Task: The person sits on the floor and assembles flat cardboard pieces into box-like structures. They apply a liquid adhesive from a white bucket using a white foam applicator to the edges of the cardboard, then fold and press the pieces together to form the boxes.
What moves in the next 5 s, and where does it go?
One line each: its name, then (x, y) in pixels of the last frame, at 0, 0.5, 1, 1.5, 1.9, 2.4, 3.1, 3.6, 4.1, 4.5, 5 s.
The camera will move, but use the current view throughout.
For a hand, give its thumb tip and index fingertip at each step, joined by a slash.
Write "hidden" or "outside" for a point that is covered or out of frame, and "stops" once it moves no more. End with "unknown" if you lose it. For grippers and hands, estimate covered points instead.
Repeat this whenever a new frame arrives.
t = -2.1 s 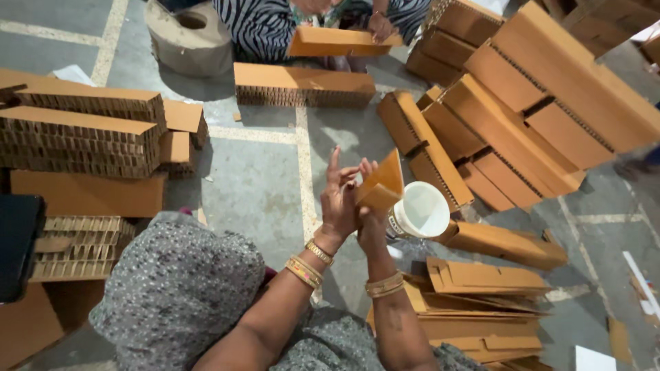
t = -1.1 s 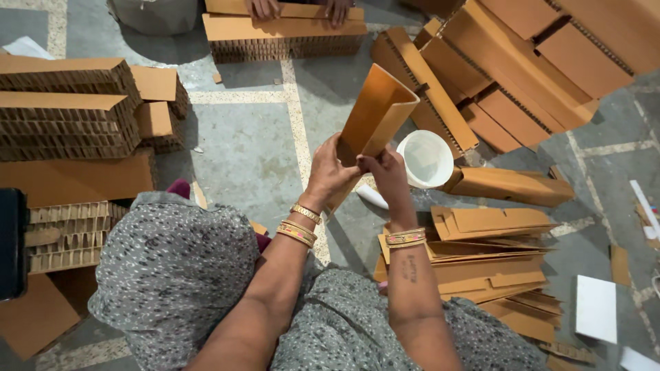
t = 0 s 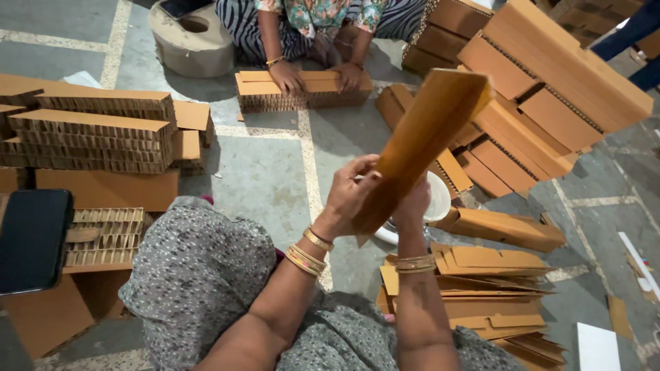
notched folded cardboard strip: (418, 149) (396, 144) (427, 155) (403, 151) (458, 133) (455, 121) (429, 113) (379, 144) (380, 136) (401, 125) (346, 137)
left hand: (383, 172)/(378, 156) (353, 188)/(384, 168) (377, 216)/(405, 179) (362, 188)/(377, 153) (387, 206)/(402, 195) (382, 204)/(403, 189) (391, 208)/(396, 197) (360, 182)/(392, 182) (362, 186)/(385, 189) (376, 187)/(391, 185) (333, 163)/(364, 163)
right hand: (390, 173)/(401, 165) (397, 175)/(394, 160) (405, 188)/(394, 189) (409, 172)/(407, 164) (425, 158)/(446, 140) (400, 184)/(402, 171) (392, 176)/(408, 162) (425, 161)/(395, 166) (399, 186)/(381, 184) (381, 197)/(381, 191) (379, 187)/(361, 189)

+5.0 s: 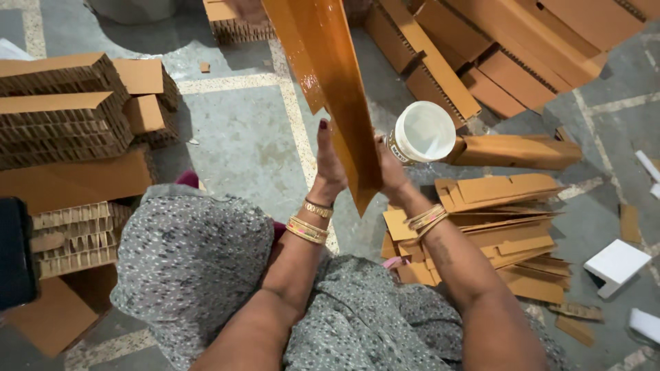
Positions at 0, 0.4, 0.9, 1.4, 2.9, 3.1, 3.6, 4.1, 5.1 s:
left hand: (321, 121)/(358, 116) (307, 115)/(343, 123) (274, 108)/(264, 96) (339, 136)/(355, 130) (352, 129)/(393, 125) (390, 147)/(392, 115) (391, 171)/(389, 158) (349, 143)/(382, 147) (391, 164)/(407, 156)
right hand: (379, 138)/(358, 141) (363, 150)/(338, 158) (350, 122)/(344, 118) (347, 133)/(344, 115) (408, 137)/(410, 115) (379, 154)/(375, 130) (400, 145)/(406, 123) (323, 157)/(327, 129) (390, 139)/(399, 123)

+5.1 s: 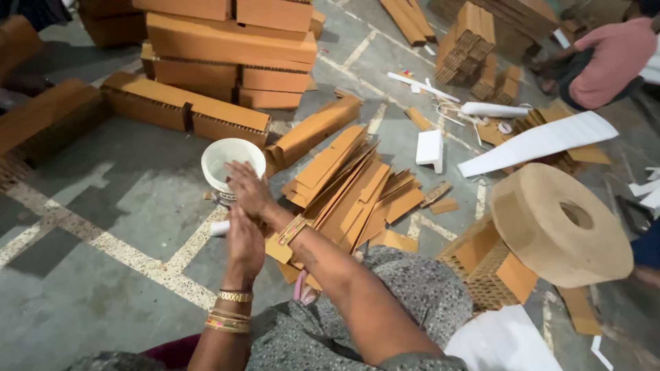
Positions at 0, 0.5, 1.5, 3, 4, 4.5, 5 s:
left hand: (233, 205)/(244, 187) (159, 208)/(144, 195) (143, 217)/(146, 207) (169, 199)/(186, 206) (206, 201)/(214, 187) (190, 202)/(203, 200) (269, 205)/(259, 184)
right hand: (224, 183)/(222, 166) (184, 238)/(175, 226) (171, 255)/(158, 231) (196, 231)/(183, 218) (208, 188)/(206, 182) (200, 209)/(201, 182) (255, 161)/(251, 159)

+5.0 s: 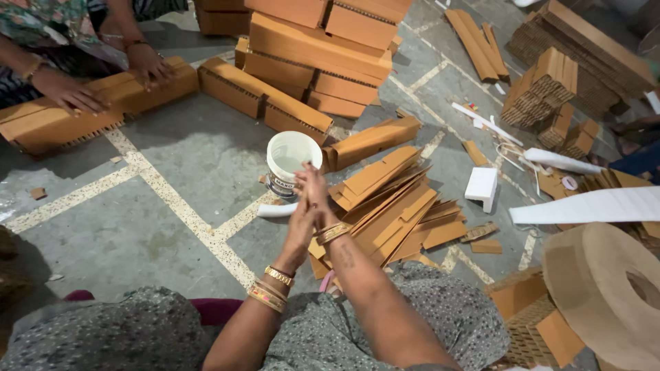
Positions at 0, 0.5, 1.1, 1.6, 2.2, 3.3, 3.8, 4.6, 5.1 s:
notched folded cardboard strip: hidden hidden hidden hidden (395, 219) (384, 221) (393, 214) (270, 178) (162, 198)
left hand: (312, 205)/(305, 185) (207, 191)/(209, 178) (287, 180)/(268, 162) (268, 173)/(296, 157) (281, 185)/(278, 182) (284, 206)/(276, 192) (261, 193)/(251, 180) (315, 209)/(244, 149) (182, 202)/(133, 192)
right hand: (305, 164)/(301, 162) (243, 207)/(235, 191) (300, 154)/(262, 143) (351, 209)/(355, 214) (344, 233)/(352, 223) (341, 236)/(344, 231) (358, 217)/(361, 222) (259, 136)/(262, 139) (286, 179)/(285, 185)

